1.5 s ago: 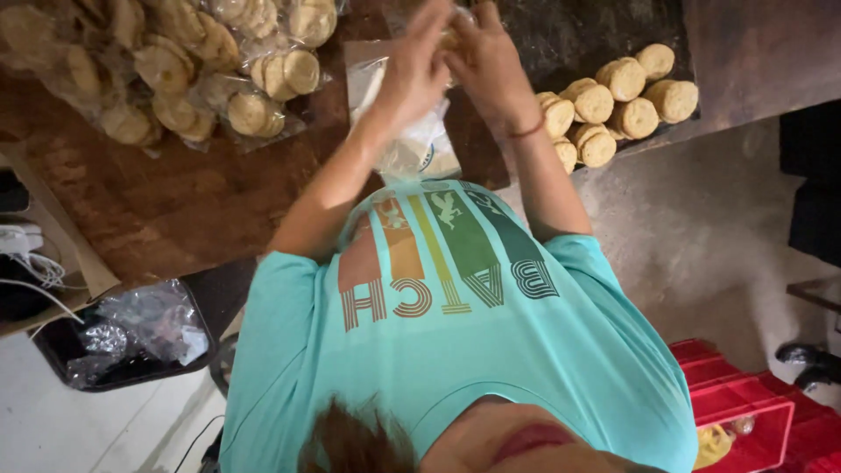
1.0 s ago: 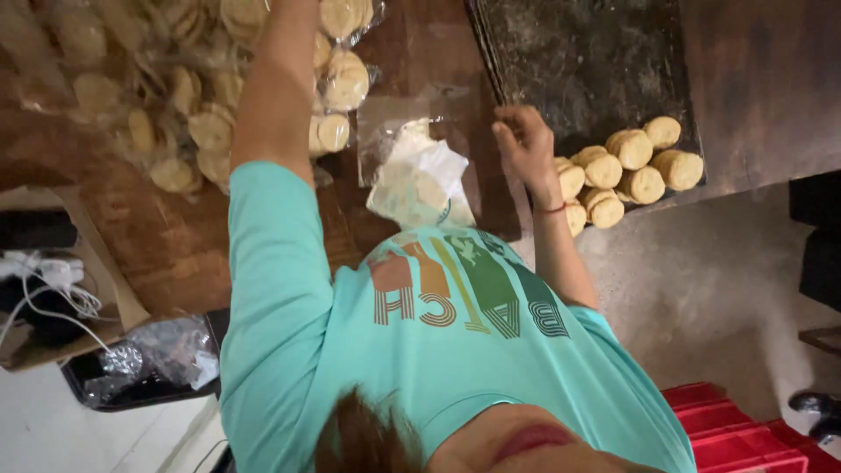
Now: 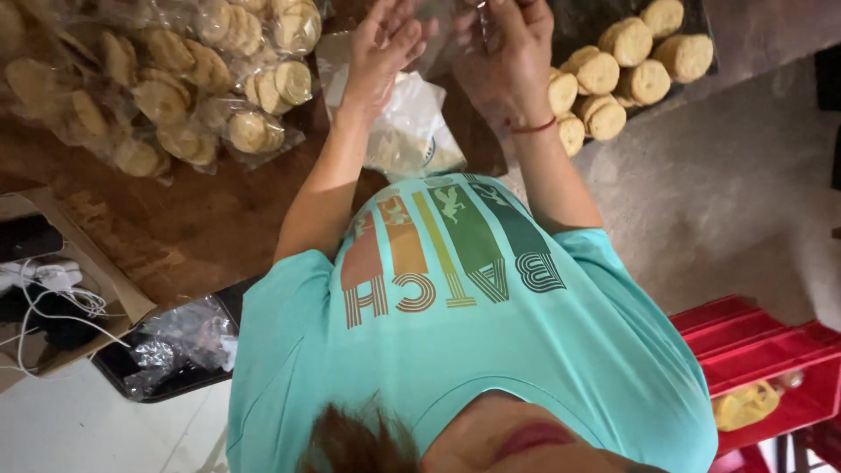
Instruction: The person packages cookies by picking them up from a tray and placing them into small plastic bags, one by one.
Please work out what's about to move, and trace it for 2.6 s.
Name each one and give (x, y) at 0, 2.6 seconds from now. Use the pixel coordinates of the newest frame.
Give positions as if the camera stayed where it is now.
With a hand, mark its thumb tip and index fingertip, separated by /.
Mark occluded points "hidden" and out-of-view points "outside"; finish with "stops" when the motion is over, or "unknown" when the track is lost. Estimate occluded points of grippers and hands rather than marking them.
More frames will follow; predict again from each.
stack of round cookies: (662, 17) (533, 12)
small clear plastic bag: (449, 37) (475, 14)
left hand: (415, 30)/outside (458, 20)/outside
right hand: outside/(489, 4) outside

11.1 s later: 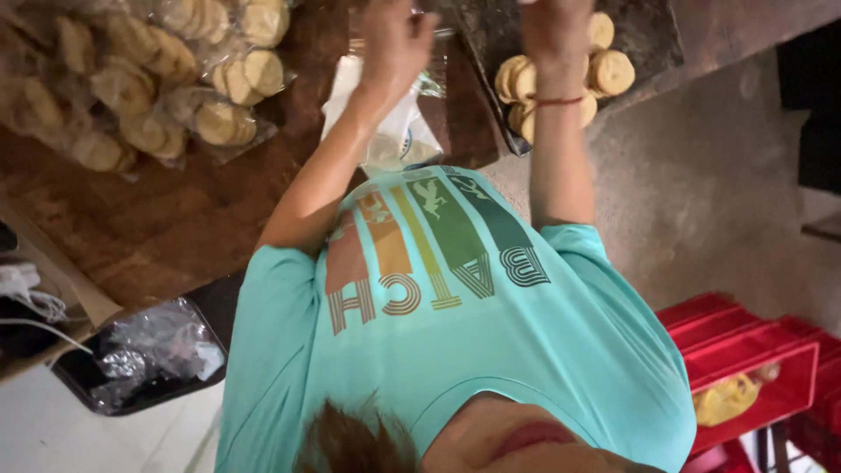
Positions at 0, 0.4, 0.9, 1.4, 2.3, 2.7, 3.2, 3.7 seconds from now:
small clear plastic bag: hidden hidden (396, 45) (396, 45) (448, 36) (440, 36) (427, 38) (422, 50)
left hand: (437, 14)/outside (431, 42)/outside unknown
right hand: outside (440, 25)/outside (465, 20)/outside (439, 26)/(438, 11) (388, 84)/(399, 63) (398, 82)/(401, 61) (397, 80)/(400, 66) (421, 49)/(426, 48)

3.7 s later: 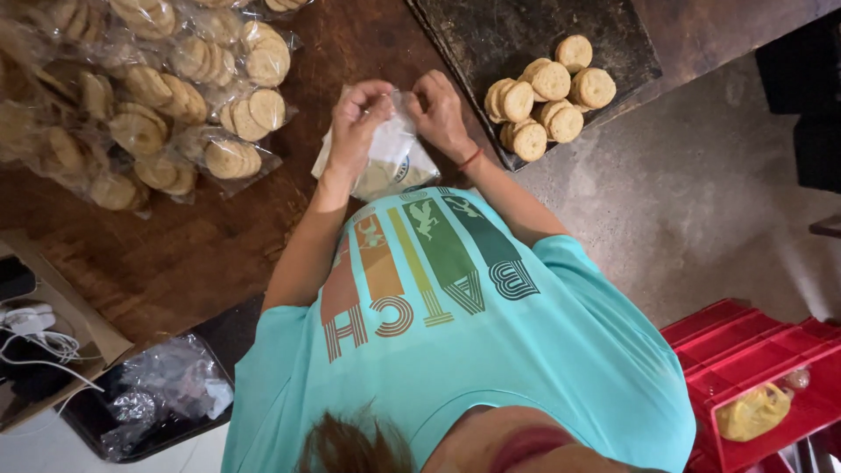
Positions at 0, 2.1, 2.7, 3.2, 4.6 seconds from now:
stack of round cookies: (593, 88) (593, 88) (588, 104) (603, 103) (417, 55)
small clear plastic bag: (397, 110) (409, 113) (407, 116) (403, 99) (394, 83)
left hand: (393, 108)/(389, 90) (369, 136)/(376, 123) (369, 134)/(378, 122) (362, 126)/(364, 109) (425, 75)/(411, 24)

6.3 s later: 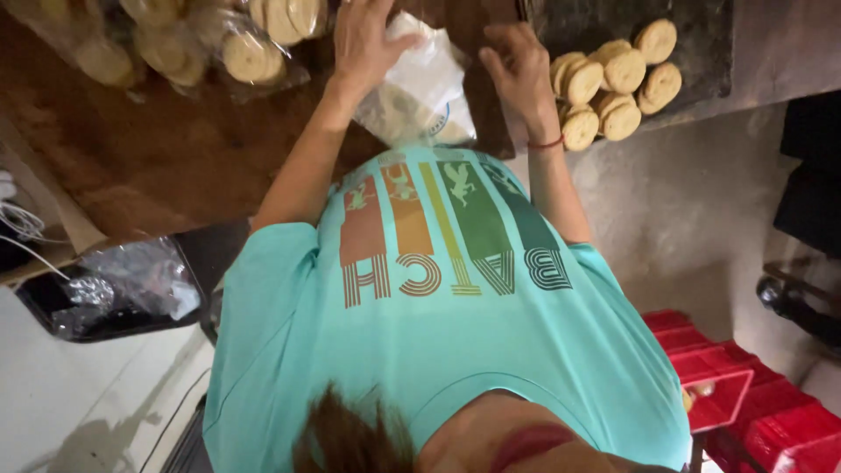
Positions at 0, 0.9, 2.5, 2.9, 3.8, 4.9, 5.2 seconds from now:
stack of round cookies: (656, 41) (656, 41) (649, 98) (653, 44) (464, 11) hidden hidden
small clear plastic bag: hidden (420, 39) (426, 45) (432, 35) (463, 22) hidden hidden
right hand: (485, 57)/(490, 37) (440, 9)/outside (642, 89)/(653, 86) (639, 46)/(670, 29) (466, 23)/outside (505, 24)/(520, 2) (483, 57)/(493, 29)

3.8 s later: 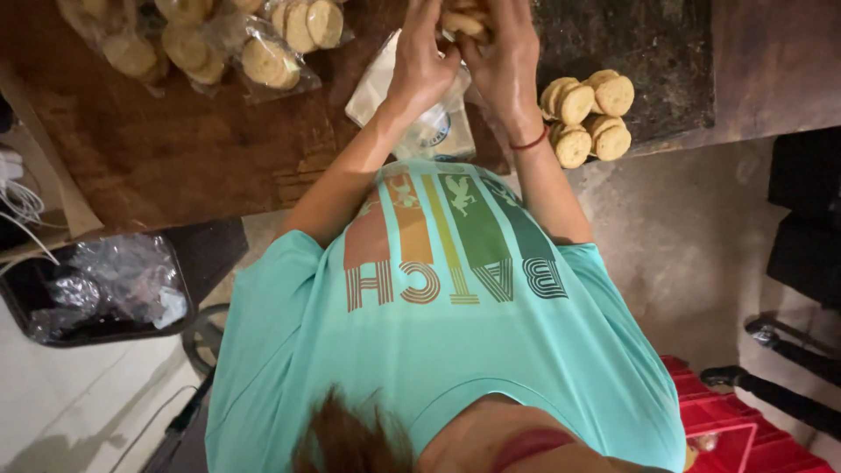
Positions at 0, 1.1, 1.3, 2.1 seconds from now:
small clear plastic bag: hidden (419, 81) (419, 81) (448, 62)
right hand: (467, 34)/outside (505, 38)/(520, 18) (483, 69)/(493, 43) (499, 52)/(502, 38)

